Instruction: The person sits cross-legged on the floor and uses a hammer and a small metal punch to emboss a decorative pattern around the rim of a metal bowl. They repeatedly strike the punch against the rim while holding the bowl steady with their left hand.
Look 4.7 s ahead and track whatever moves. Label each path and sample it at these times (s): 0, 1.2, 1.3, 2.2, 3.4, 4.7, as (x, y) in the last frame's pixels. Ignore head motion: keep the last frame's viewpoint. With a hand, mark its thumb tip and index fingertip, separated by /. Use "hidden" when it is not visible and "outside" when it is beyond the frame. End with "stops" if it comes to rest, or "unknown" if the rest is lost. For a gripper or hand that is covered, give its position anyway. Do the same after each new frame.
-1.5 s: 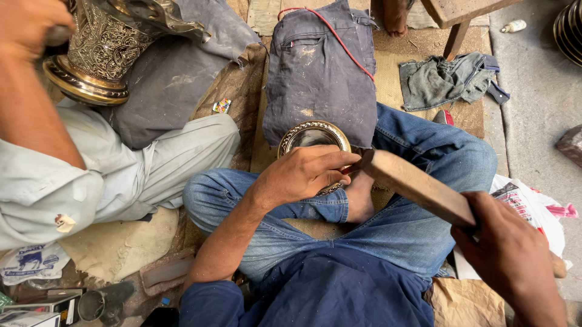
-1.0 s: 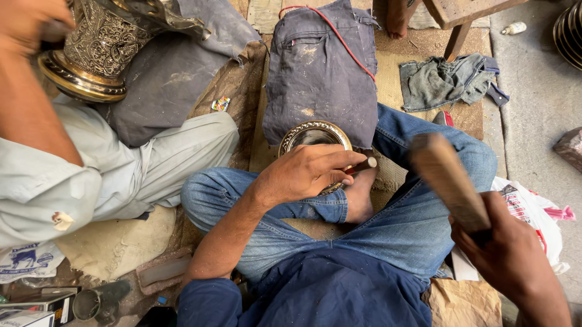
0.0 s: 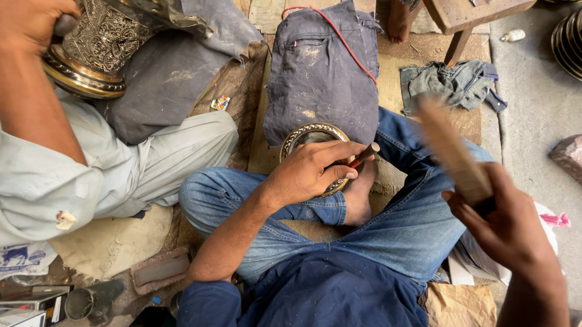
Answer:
wooden mallet stick: (461, 163) (451, 203) (435, 212) (458, 209) (503, 173) (494, 194)
metal punch with red band: (362, 157) (354, 177) (355, 178) (359, 178) (359, 161) (352, 177)
left hand: (357, 174)/(366, 147) (346, 188)/(363, 167) (344, 188)/(363, 169) (344, 189)/(366, 168) (351, 178)/(363, 151) (341, 188)/(361, 168)
right hand: (446, 201)/(466, 179) (444, 236)/(465, 212) (446, 243)/(461, 216) (451, 239)/(473, 218) (447, 212)/(460, 193) (446, 221)/(460, 209)

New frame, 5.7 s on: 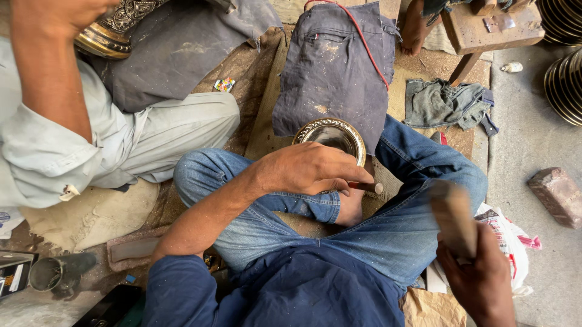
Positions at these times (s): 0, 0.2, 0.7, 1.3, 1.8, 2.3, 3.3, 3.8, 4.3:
wooden mallet stick: (457, 225) (454, 223) (439, 223) (441, 215) (474, 206) (472, 210) (460, 227) (430, 227) (454, 230)
metal punch with red band: (363, 186) (363, 187) (365, 187) (366, 183) (366, 173) (355, 182) (362, 188) stops
left hand: (349, 195)/(373, 180) (350, 194)/(373, 180) (348, 195)/(376, 181) (352, 192)/(379, 176) (354, 186)/(374, 164) (340, 192)/(360, 176) (346, 196)/(369, 185) stops
right hand: (438, 244)/(463, 226) (438, 245)/(462, 231) (443, 255)/(461, 232) (448, 245)/(466, 235) (437, 227)/(457, 209) (440, 234)/(455, 215) (437, 245)/(466, 236) (437, 251)/(456, 230) (437, 251)/(465, 232)

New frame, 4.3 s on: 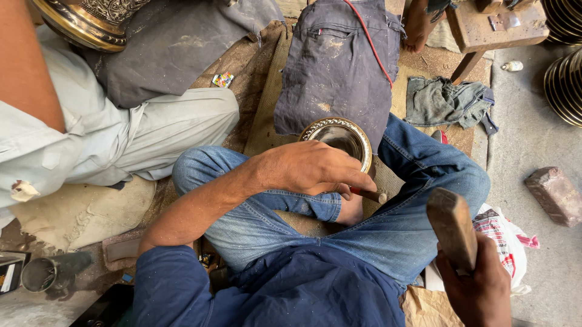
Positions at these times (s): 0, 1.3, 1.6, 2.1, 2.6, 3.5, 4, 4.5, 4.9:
wooden mallet stick: (455, 233) (508, 255) (505, 220) (477, 213) (506, 249) (443, 236) (451, 239) (457, 242) (484, 237)
metal punch with red band: (367, 193) (370, 171) (370, 180) (358, 184) (363, 192) (366, 195) (365, 196) (367, 198) (370, 184)
left hand: (347, 201)/(373, 190) (357, 185)/(377, 164) (353, 190)/(377, 175) (344, 195)/(368, 179) (348, 198)/(374, 190) (345, 198)/(375, 196) (344, 199)/(375, 195) (347, 202)/(378, 197) (351, 193)/(381, 179)
right hand: (438, 252)/(466, 234) (476, 247)/(501, 234) (440, 231)/(462, 215) (442, 235)/(460, 223) (441, 248)/(456, 242) (441, 253)/(457, 237) (444, 260)/(465, 234) (440, 258)/(461, 237) (446, 245)/(466, 231)

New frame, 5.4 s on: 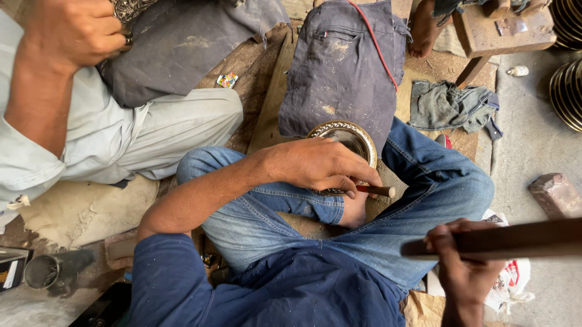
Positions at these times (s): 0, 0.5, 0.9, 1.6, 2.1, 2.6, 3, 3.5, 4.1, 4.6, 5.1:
wooden mallet stick: (500, 243) (414, 206) (388, 187) (404, 159) (398, 136) (443, 187) (477, 179) (442, 186) (431, 212) (420, 197) (441, 176)
metal punch with red band: (374, 190) (290, 115) (296, 134) (306, 173) (299, 182) (306, 173) (334, 177) (337, 192) hidden hidden (326, 173)
embossed brass bowl: (341, 154) (341, 154) (331, 161) (354, 168) (345, 161) (344, 153) stops
left hand: (356, 198)/(383, 186) (298, 122)/(300, 111) (302, 142)/(306, 132) (311, 182)/(313, 170) (305, 188)/(305, 176) (319, 179)/(311, 175) (347, 186)/(343, 179) (351, 187)/(349, 180) (342, 184)/(349, 168) (344, 187)/(345, 178) (340, 182)/(342, 167)
right hand: (444, 230)/(461, 227) (383, 218)/(386, 200) (364, 197)/(362, 174) (380, 174)/(381, 155) (372, 159)/(369, 134) (412, 208)/(422, 182) (436, 207)/(441, 191) (458, 216)/(473, 178) (463, 220)/(472, 195) (462, 224)/(478, 209) (463, 202)/(471, 162)

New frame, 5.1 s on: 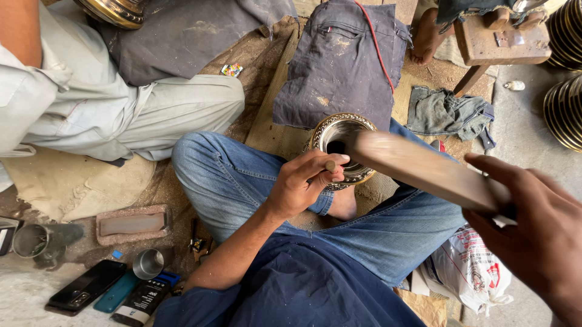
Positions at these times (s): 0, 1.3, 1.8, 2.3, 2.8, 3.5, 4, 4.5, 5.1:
wooden mallet stick: (441, 178) (478, 158) (429, 168) (447, 170) (432, 186) (433, 160) (416, 177) (518, 192) (530, 250)
metal punch with red band: (329, 167) (329, 159) (333, 157) (334, 160) (336, 165) (326, 158) (327, 164) (311, 113) (387, 193)
left hand: (342, 178)/(345, 162) (339, 174)/(341, 161) (342, 172)/(344, 155) (342, 176)/(343, 152) (344, 177)/(348, 156) (335, 168)/(340, 152) (336, 170)/(339, 156) (323, 130)/(324, 111) (365, 202)/(398, 193)
right hand: (461, 206)/(471, 166) (472, 209)/(503, 176) (452, 204)/(467, 157) (459, 211)/(478, 170) (475, 212)/(481, 178) (465, 193)/(483, 148) (459, 212)/(461, 171) (458, 208)/(490, 178) (460, 241)/(473, 231)

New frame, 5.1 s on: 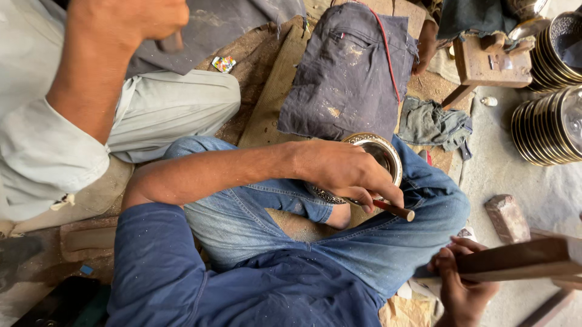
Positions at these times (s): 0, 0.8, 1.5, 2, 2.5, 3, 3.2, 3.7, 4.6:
wooden mallet stick: (505, 262) (449, 253) (466, 271) (464, 274) (437, 266) (506, 295) (487, 298) (472, 247) (442, 265)
left hand: (369, 216)/(403, 209) (368, 216)/(401, 211) (367, 218)/(395, 216) (365, 215)/(397, 219) (363, 215)/(391, 219) (371, 210)/(403, 207) (369, 212)/(402, 209) (370, 214)/(392, 204) (364, 214)/(391, 215)
right hand: (443, 251)/(454, 242) (446, 271)/(459, 263) (446, 277)/(464, 269) (444, 282)/(464, 269) (443, 284)/(457, 271) (455, 268)/(471, 277) (452, 273)/(465, 270) (440, 261)/(457, 259) (424, 275)/(442, 264)

